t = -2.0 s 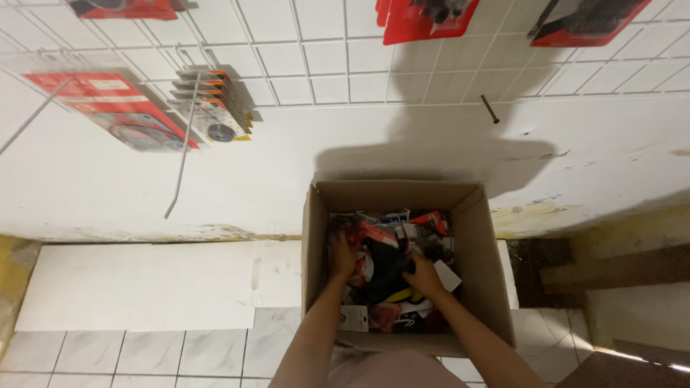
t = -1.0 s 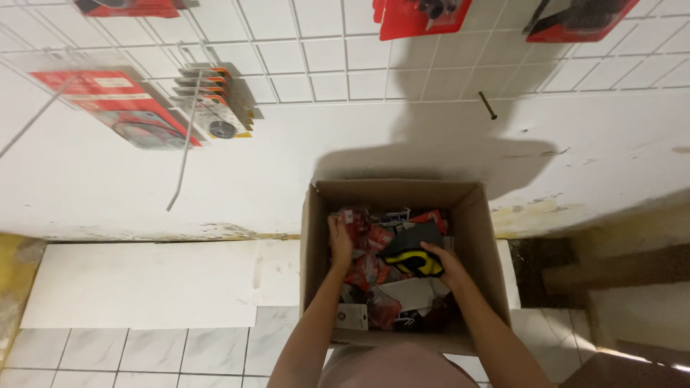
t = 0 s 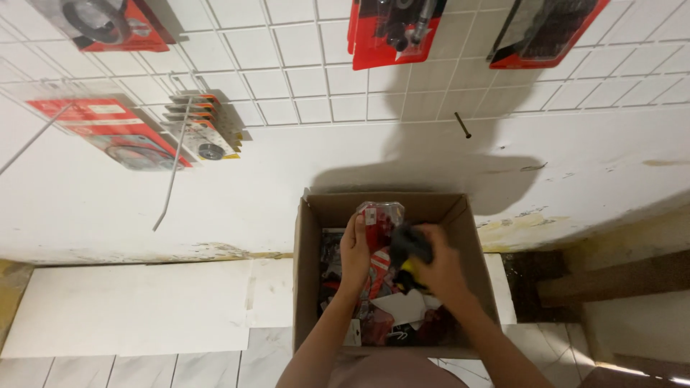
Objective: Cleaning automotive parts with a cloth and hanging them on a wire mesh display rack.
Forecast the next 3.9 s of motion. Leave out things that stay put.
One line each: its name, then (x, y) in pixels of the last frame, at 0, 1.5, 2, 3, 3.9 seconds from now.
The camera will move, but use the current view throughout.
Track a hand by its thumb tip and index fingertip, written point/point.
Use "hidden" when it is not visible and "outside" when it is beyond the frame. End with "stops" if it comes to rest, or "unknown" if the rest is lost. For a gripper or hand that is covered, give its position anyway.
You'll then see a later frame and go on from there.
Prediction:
grey and yellow cleaning cloth: (411, 248) (414, 246) (400, 245) (415, 229) (411, 238)
clear and red blister pack of parts: (379, 224) (390, 233) (381, 226) (388, 234) (378, 232)
left hand: (360, 216)/(365, 207) (379, 222)/(379, 222) (363, 233)/(366, 222) (367, 225)/(380, 238) (354, 220)/(369, 226)
right hand: (409, 262)/(413, 230) (401, 275)/(394, 259) (394, 260)/(383, 242) (420, 244)/(411, 219) (417, 258)/(403, 238)

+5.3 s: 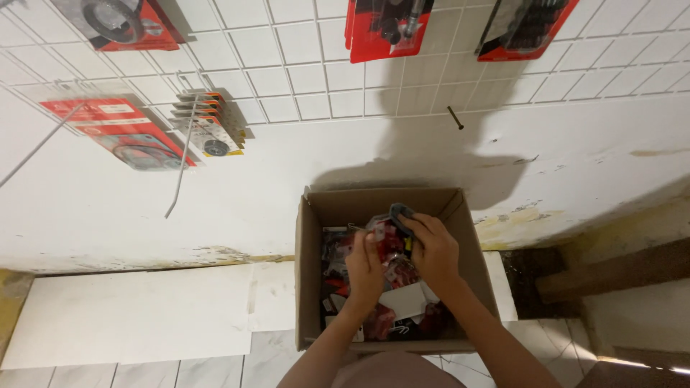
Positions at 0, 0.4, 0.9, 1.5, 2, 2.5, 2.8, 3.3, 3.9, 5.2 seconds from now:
grey and yellow cleaning cloth: (402, 221) (409, 223) (424, 217) (408, 217) (404, 222) (397, 235) (403, 232) (397, 234) (402, 238) (391, 243)
clear and red blister pack of parts: (385, 234) (386, 229) (398, 236) (391, 224) (377, 225) (381, 234) (386, 235) (380, 223) (383, 237) (357, 217)
left hand: (372, 237)/(379, 238) (368, 227)/(382, 237) (378, 228)/(394, 237) (378, 226)/(391, 241) (358, 223)/(373, 237) (377, 234)/(389, 238) (379, 233)/(391, 244) (377, 230)/(389, 238) (375, 238)/(383, 233) (333, 216)/(346, 224)
right hand: (419, 235)/(398, 220) (424, 238)/(406, 220) (434, 235)/(414, 216) (403, 229)/(396, 202) (414, 228)/(432, 201) (396, 230)/(396, 205) (396, 231)/(404, 208) (389, 235)/(398, 210) (401, 229)/(406, 215) (397, 243)/(380, 237)

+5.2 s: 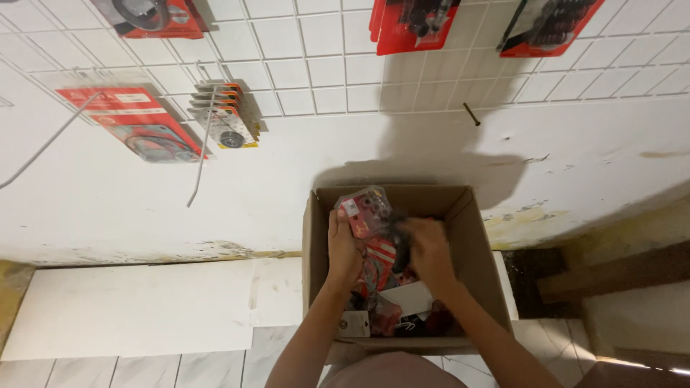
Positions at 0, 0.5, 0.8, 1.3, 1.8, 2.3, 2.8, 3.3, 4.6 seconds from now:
grey and yellow cleaning cloth: (399, 238) (424, 233) (402, 229) (403, 221) (411, 220) (407, 223) (396, 218) (408, 230) (413, 225)
clear and red blister pack of parts: (365, 212) (377, 223) (379, 230) (384, 224) (388, 226) (393, 230) (386, 228) (393, 211) (384, 219)
left hand: (342, 211)/(354, 219) (349, 221)/(361, 223) (367, 220)/(379, 229) (370, 215)/(371, 215) (377, 230)/(383, 215) (383, 234)/(379, 214) (383, 231)/(387, 213) (384, 212)/(389, 209) (365, 206)/(374, 207)
right hand: (405, 238)/(388, 232) (436, 227)/(420, 215) (419, 226)/(396, 213) (418, 231)/(392, 218) (422, 219)/(402, 208) (424, 221)/(407, 206) (402, 224)/(387, 208) (422, 228)/(412, 203) (422, 210)/(412, 189)

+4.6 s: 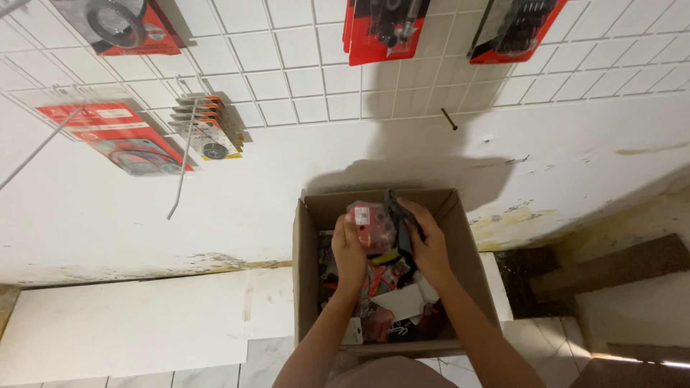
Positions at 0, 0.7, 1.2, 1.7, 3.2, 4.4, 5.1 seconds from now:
grey and yellow cleaning cloth: (400, 233) (419, 230) (406, 246) (388, 230) (386, 240) (375, 221) (354, 244)
clear and red blister pack of parts: (372, 227) (389, 228) (380, 241) (370, 242) (370, 248) (353, 237) (361, 228)
left hand: (352, 216)/(362, 216) (364, 223)/(365, 219) (366, 226)/(371, 223) (359, 227)/(374, 228) (367, 216)/(377, 226) (348, 233)/(363, 226) (345, 230)/(358, 232)
right hand: (409, 217)/(397, 197) (429, 226)/(426, 213) (419, 236)/(408, 227) (402, 238)/(378, 222) (402, 233)/(384, 218) (393, 234)/(376, 218) (364, 270)/(352, 249)

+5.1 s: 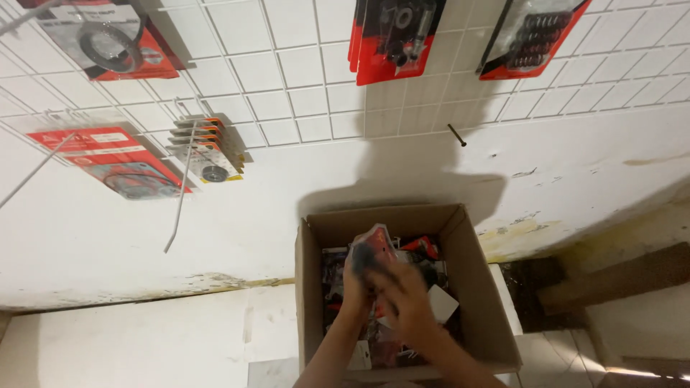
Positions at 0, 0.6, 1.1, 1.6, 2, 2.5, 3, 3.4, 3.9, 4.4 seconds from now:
grey and yellow cleaning cloth: (369, 262) (361, 252) (358, 269) (378, 243) (378, 247) (369, 289) (385, 267) (362, 255) (343, 287) (381, 248)
clear and red blister pack of parts: (374, 246) (372, 242) (362, 245) (359, 260) (357, 257) (367, 253) (361, 262) (370, 279) (372, 254) (362, 268)
left hand: (357, 248)/(371, 250) (355, 242)/(361, 232) (354, 236)/(368, 243) (352, 247)/(368, 241) (381, 265)/(368, 257) (347, 242)/(356, 242) (346, 241)/(358, 248) (368, 263)/(373, 253) (378, 270)/(374, 250) (354, 243)/(369, 242)
right hand: (380, 289)/(367, 268) (379, 263)/(371, 241) (372, 285)/(362, 269) (386, 262)/(380, 244) (387, 264)/(379, 251) (375, 298)/(366, 295) (393, 277)/(385, 272) (372, 266)/(370, 255) (375, 275)/(352, 270) (385, 261)/(374, 257)

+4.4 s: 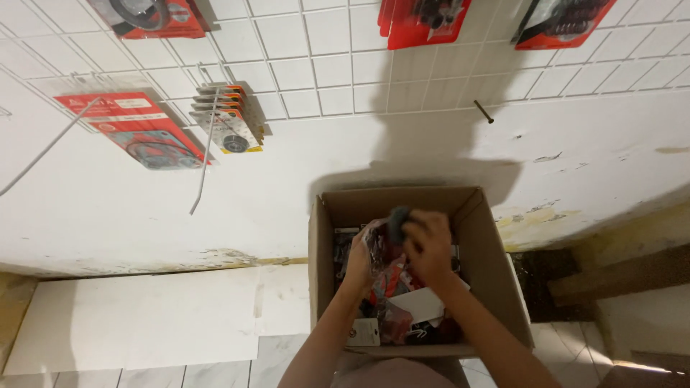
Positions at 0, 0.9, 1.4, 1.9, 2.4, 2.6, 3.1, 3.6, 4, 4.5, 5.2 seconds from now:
grey and yellow cleaning cloth: (400, 224) (378, 251) (378, 259) (394, 231) (398, 255) (405, 262) (431, 257) (407, 238) (410, 238) (390, 250) (404, 230)
clear and red blister pack of parts: (377, 245) (383, 231) (377, 238) (378, 256) (378, 227) (380, 232) (382, 241) (385, 248) (389, 250) (383, 244) (391, 257)
left hand: (372, 220)/(385, 220) (365, 229)/(375, 223) (356, 234)/(377, 235) (363, 223)/(373, 229) (384, 234)/(381, 211) (394, 239)/(390, 218) (369, 239)/(379, 233) (365, 233)/(402, 234) (376, 229)/(389, 234) (388, 229)/(399, 227) (387, 233)/(397, 225)
right hand: (403, 238)/(392, 233) (390, 258)/(392, 238) (385, 278)/(371, 266) (404, 241)/(391, 232) (407, 245)/(401, 223) (393, 261)/(393, 245) (428, 248)/(423, 243) (409, 259)/(395, 249) (422, 243)/(406, 235) (400, 262)/(383, 253) (414, 236)/(401, 230)

